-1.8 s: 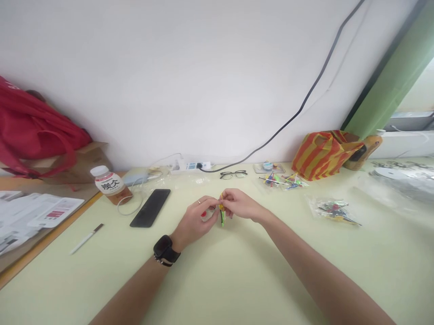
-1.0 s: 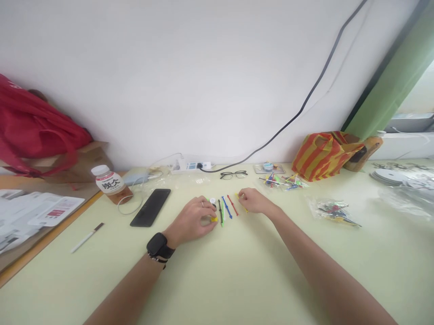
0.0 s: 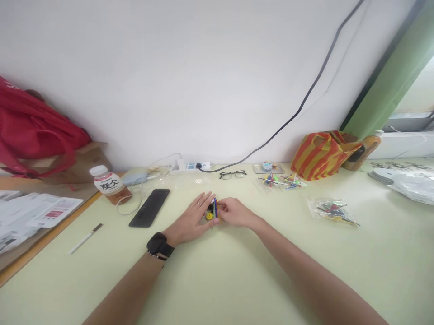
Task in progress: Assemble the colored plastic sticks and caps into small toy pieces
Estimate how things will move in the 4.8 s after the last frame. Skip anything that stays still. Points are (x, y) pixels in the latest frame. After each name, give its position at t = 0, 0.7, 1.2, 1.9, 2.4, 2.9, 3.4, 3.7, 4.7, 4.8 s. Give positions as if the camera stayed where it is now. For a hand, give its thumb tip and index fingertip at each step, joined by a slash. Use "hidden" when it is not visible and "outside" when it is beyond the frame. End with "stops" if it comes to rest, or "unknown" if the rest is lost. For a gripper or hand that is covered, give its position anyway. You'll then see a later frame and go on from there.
clear plastic parts bag: (274, 181) (274, 181) (274, 181) (274, 181) (274, 181) (274, 181) (274, 181) (274, 181) (261, 194) (261, 193)
left hand: (216, 222)/(217, 197) (214, 225)/(213, 197) (213, 219)/(214, 200) (214, 218)/(214, 200) (214, 232)/(214, 200) (214, 221)/(208, 192) (214, 223)/(205, 191) (214, 223)/(206, 191) (227, 227)/(230, 209) (229, 229)/(231, 214)
right hand: (220, 213)/(218, 216) (220, 214)/(215, 211) (220, 214)/(213, 213) (219, 214)/(214, 218) (220, 214)/(219, 217) (221, 214)/(218, 213) (221, 214)/(214, 210) (220, 214)/(216, 213) (264, 187)/(265, 191) (264, 188)/(265, 189)

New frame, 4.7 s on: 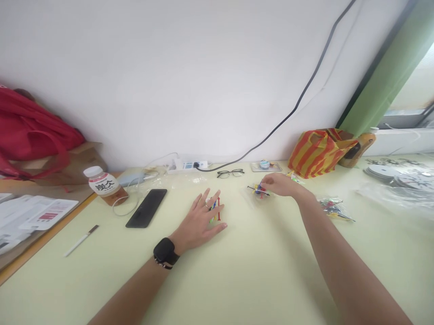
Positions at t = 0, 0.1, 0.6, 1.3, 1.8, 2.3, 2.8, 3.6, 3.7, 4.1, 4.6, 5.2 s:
clear plastic parts bag: (258, 192) (258, 192) (254, 197) (255, 199) (255, 196) (255, 192) (256, 187) (272, 166) (275, 164) hidden hidden hidden
yellow plastic arrow stick: hidden hidden hidden hidden hidden hidden hidden (242, 204) (242, 204) (242, 200) (214, 185) (222, 188)
yellow round cap: hidden hidden hidden hidden hidden hidden hidden (242, 204) (242, 204) (237, 200) (231, 195) (223, 188)
left hand: (225, 226)/(228, 208) (227, 228)/(229, 213) (228, 228)/(232, 209) (224, 219)/(226, 205) (223, 220)/(226, 206) (223, 221)/(226, 214) (223, 221)/(226, 213) (225, 204)/(229, 197) (230, 201)/(234, 196) (248, 203)/(249, 203) (226, 187)/(221, 185) (233, 197)/(227, 181)
right hand: (262, 186)/(263, 189) (262, 187)/(262, 187) (256, 194)/(257, 184) (261, 189)/(256, 180) (260, 187)/(256, 178) (261, 181)/(254, 173) (263, 176)/(256, 171) (289, 171)/(288, 165) (286, 170)/(286, 162) (251, 192)/(252, 192) (245, 213)/(245, 212) (230, 194)/(228, 195)

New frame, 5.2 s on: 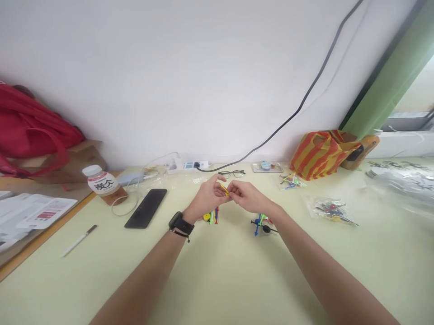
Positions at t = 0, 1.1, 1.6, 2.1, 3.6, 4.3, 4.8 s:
yellow plastic arrow stick: (224, 190) (242, 208) stops
blue plastic arrow stick: (258, 225) (256, 226) (252, 203) (241, 194) (246, 204) stops
white plastic arrow stick: (269, 208) (269, 208) (269, 208) (269, 208) (240, 185) (235, 186) (253, 201)
yellow round cap: (224, 190) (228, 204) (227, 200) stops
blue round cap: hidden (257, 223) (249, 208) (240, 193) hidden (234, 201) (234, 201)
white round cap: hidden hidden hidden hidden hidden (233, 190) (225, 211)
left hand: (235, 198)/(229, 182) (230, 206)/(231, 204) (232, 193)/(232, 192) (241, 199)/(241, 196) (240, 196)/(245, 190) (237, 198)/(236, 198) (229, 221)/(233, 217)
right hand: (231, 196)/(229, 196) (265, 226)/(258, 224) (256, 206)/(254, 205) (244, 195)/(241, 193) (239, 187)/(243, 191) (239, 193)/(236, 192) (260, 208)/(261, 204)

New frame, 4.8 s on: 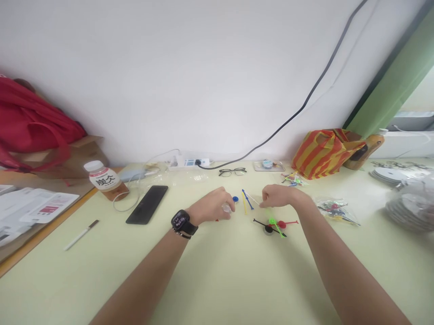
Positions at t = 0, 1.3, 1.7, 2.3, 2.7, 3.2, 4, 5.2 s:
green plastic arrow stick: (274, 224) (248, 194) (243, 187) (251, 200) stops
red plastic arrow stick: (283, 224) (283, 224) (283, 224) (283, 224) (289, 221) (242, 187) (245, 198) (245, 198)
black plastic arrow stick: (269, 228) (269, 228) (269, 228) (269, 228) (269, 228) (269, 228) (269, 228) (249, 183)
green round cap: (272, 221) (249, 197) (243, 200) (235, 205) stops
red round cap: (281, 224) (281, 224) (281, 224) (281, 224) (288, 221) (242, 188) (230, 218) hidden
black round cap: (268, 229) (268, 229) (268, 229) (268, 229) (268, 229) (268, 229) (268, 229) (242, 207)
left hand: (230, 218)/(235, 215) (244, 199)/(244, 192) (244, 198)/(240, 203) (237, 208)/(241, 205) (228, 208)/(231, 198) (243, 193)/(245, 187) (231, 225)/(234, 224) (245, 213)/(242, 211)
right hand: (261, 206)/(263, 202) (251, 197)/(249, 195) (244, 194)/(242, 195) (270, 214)/(271, 206) (287, 223)/(284, 218) (242, 188)/(241, 185) (248, 200)/(251, 200) (251, 187)/(247, 189)

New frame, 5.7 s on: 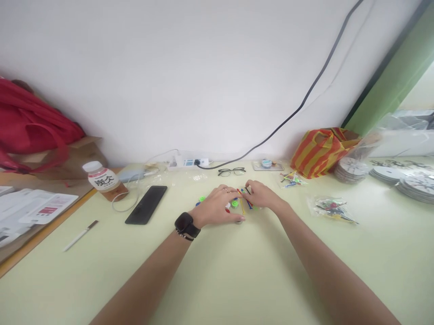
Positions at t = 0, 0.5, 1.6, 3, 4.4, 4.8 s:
clear plastic parts bag: (292, 180) (292, 180) (292, 180) (292, 180) (278, 188) (268, 197)
blue plastic arrow stick: (248, 202) (247, 207) (237, 213) hidden hidden hidden
green plastic arrow stick: (251, 204) (255, 213) (240, 219) (237, 220) hidden hidden
left hand: (243, 221)/(245, 202) (235, 205)/(237, 197) (210, 194)/(206, 200) (210, 218)/(217, 199) (241, 212)/(239, 215) (238, 210)/(236, 214)
right hand: (244, 195)/(246, 190) (245, 203)/(244, 200) (236, 205)/(235, 203) (228, 219)/(226, 204) (280, 185)/(287, 185) (267, 194)/(275, 188)

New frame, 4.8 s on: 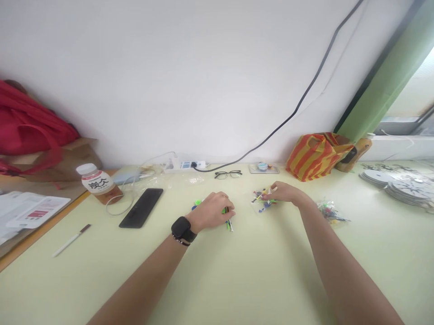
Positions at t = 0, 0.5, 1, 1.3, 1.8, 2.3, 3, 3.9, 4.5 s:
clear plastic parts bag: (263, 200) (263, 188) (281, 168) (286, 161) hidden hidden hidden hidden hidden
black plastic arrow stick: hidden hidden (244, 199) (244, 199) (248, 202) (253, 188) (243, 193) (253, 202) (261, 208)
green plastic arrow stick: hidden hidden (258, 221) (258, 221) (258, 221) (258, 221) (258, 221) (256, 217) (244, 188)
left hand: (233, 213)/(232, 217) (237, 213)/(237, 214) (239, 216)/(243, 210) (239, 214)/(242, 210) (236, 210)/(240, 205) (239, 203)/(241, 193) (243, 197)/(245, 198) (239, 200)/(241, 197) (241, 193)/(249, 189)
right hand: (262, 197)/(270, 191) (275, 180)/(270, 173) (298, 168)/(296, 167) (279, 174)/(278, 172) (249, 210)/(249, 207) (253, 192)/(252, 189) (243, 193)/(239, 188) (259, 222)/(257, 217) (243, 190)/(244, 191)

